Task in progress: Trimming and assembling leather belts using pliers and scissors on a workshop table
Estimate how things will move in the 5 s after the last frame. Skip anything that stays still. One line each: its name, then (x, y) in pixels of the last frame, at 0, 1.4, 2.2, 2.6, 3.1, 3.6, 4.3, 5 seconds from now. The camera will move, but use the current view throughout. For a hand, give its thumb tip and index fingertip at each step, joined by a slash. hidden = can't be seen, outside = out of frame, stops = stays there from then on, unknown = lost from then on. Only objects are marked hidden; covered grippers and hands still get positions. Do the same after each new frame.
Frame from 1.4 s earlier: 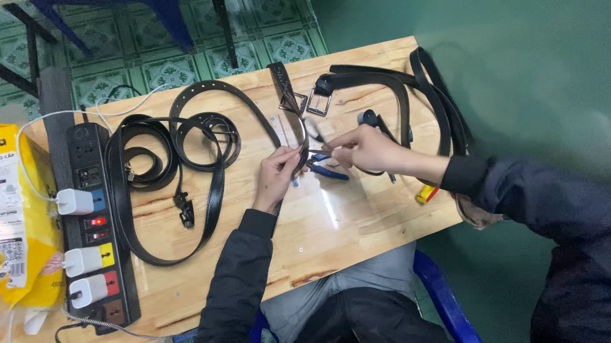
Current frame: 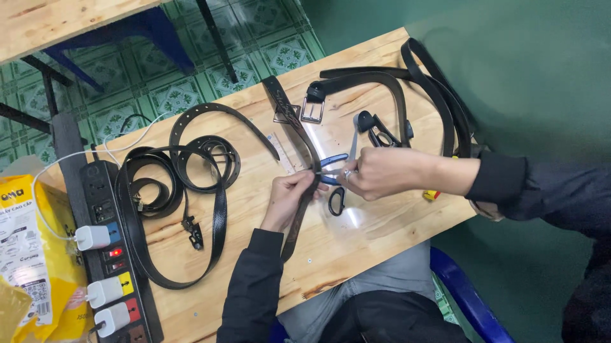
black-handled scissors: (347, 171) (347, 174) (338, 172) (345, 177) (345, 178) (345, 182) (351, 176) (345, 186)
left hand: (314, 174)/(320, 173) (310, 172)/(319, 177) (308, 179)/(307, 176) (314, 177)/(315, 176) (314, 182)/(314, 179) stops
right hand: (358, 174)/(350, 172) (343, 179)/(334, 177) (353, 174)/(328, 178) (361, 182)/(340, 184) (356, 179)/(342, 183) (349, 184)/(342, 182) (358, 177)/(341, 182) (348, 186)/(341, 189)

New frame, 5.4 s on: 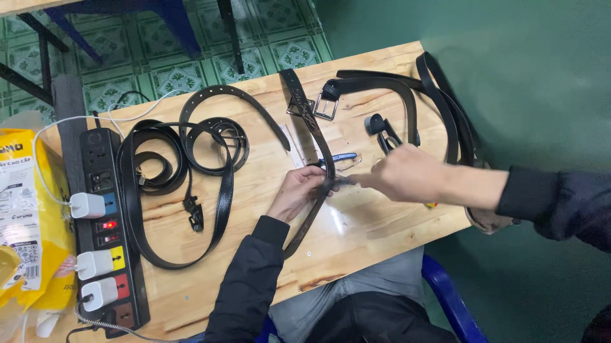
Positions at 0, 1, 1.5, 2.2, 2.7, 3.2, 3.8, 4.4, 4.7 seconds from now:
right hand: (365, 184)/(367, 183) (365, 175)/(350, 175) (377, 173)/(357, 174) (378, 178)/(355, 180) (360, 174)/(347, 174) (417, 186)/(392, 169) (407, 187)/(403, 181) (400, 178)/(390, 166) (398, 168)/(389, 157)

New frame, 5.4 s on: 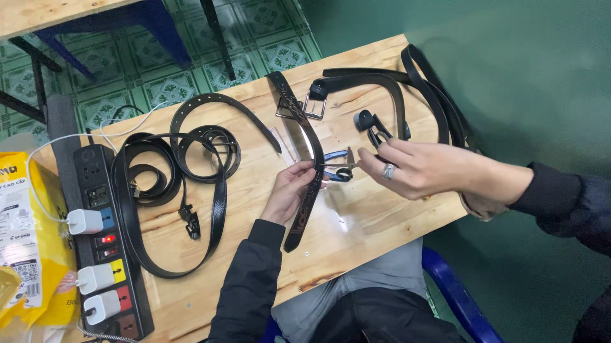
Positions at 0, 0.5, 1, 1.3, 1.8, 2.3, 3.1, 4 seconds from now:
black-handled scissors: (352, 166) (355, 164) (352, 166) (348, 170) (354, 172) (348, 166) (353, 158) (407, 141)
right hand: (380, 167)/(368, 162) (377, 161)/(371, 157) (378, 182)/(365, 157) (382, 186)/(365, 181) (385, 177)/(363, 164) (382, 169)/(355, 166) (375, 173)/(385, 158) (450, 141)/(442, 146)

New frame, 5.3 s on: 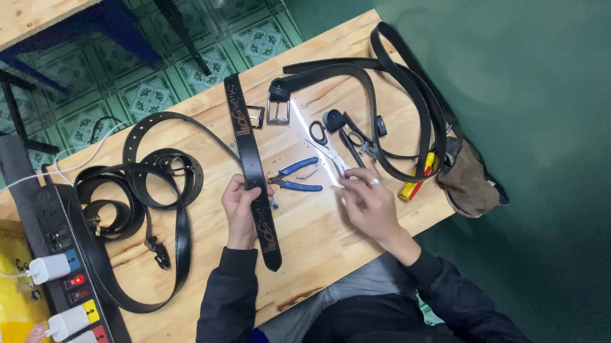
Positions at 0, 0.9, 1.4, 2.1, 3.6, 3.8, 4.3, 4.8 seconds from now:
black belt strap with reddish lettering: (253, 171) (244, 179) stops
black-handled scissors: (335, 157) (319, 150) stops
blue-handled cutting pliers: (292, 178) (287, 184) (284, 185) stops
left hand: (261, 191)/(254, 187) (248, 181)/(244, 183) (219, 182)/(238, 187) (247, 178)/(239, 188) (248, 182)/(242, 188) stops
right hand: (343, 189)/(339, 184) (288, 199)/(291, 185) (282, 198)/(282, 184) stops

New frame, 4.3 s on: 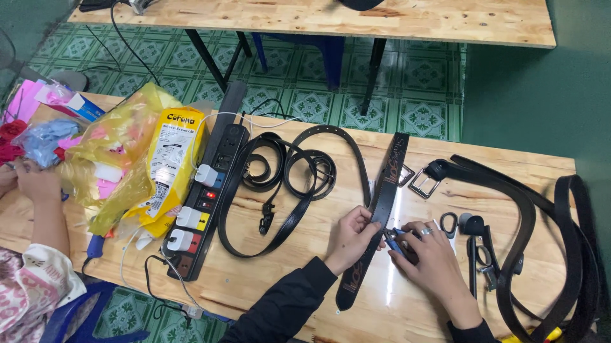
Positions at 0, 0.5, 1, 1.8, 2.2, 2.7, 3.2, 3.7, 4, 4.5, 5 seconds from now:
black belt strap with reddish lettering: (380, 215) (380, 216) (380, 216) (382, 216) (389, 212) stops
blue-handled cutting pliers: (396, 242) (397, 242) (399, 242) (425, 227) (433, 231) (417, 233) (416, 232) (414, 233) (412, 234) (418, 235) (412, 235)
left hand: (381, 222)/(373, 224) (382, 224)/(374, 224) (390, 235)/(373, 213) (381, 222)/(389, 220) (383, 218)/(388, 216) (389, 226)/(389, 217) (386, 225)/(388, 221) (389, 225)/(390, 220) (390, 227)/(389, 221) (387, 226)/(388, 220) (388, 227)/(384, 218)
right hand: (390, 252)/(398, 241) (390, 252)/(398, 240) (391, 251)/(397, 240) (427, 232)/(427, 229) (436, 233)/(442, 222) (406, 232)/(419, 235) (408, 232)/(416, 234) (404, 234)/(414, 235) (401, 232)/(413, 237) (406, 230)/(422, 246) (399, 231)/(416, 242)

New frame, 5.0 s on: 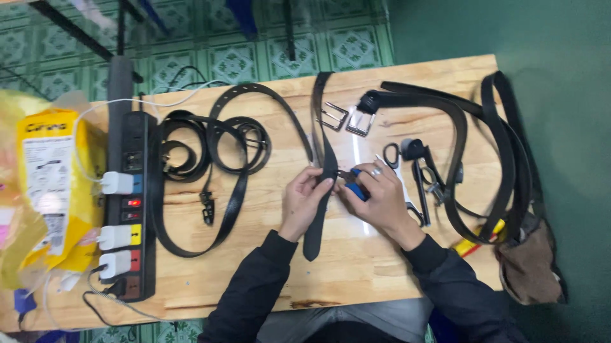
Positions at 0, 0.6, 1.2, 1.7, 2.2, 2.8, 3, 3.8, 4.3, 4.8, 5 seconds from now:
black belt strap with reddish lettering: (329, 165) (325, 168) (318, 171) (320, 171) (320, 172) (318, 172) (319, 172) (323, 169) stops
left hand: (331, 179)/(326, 171) (328, 177)/(322, 174) (323, 178)/(319, 183) (324, 180)/(320, 184) (325, 180)/(320, 183) (325, 179)/(319, 183) (324, 178)/(319, 183) (323, 183)/(322, 175) (324, 182)/(324, 174) (322, 183)/(324, 178) (325, 184)/(327, 178)

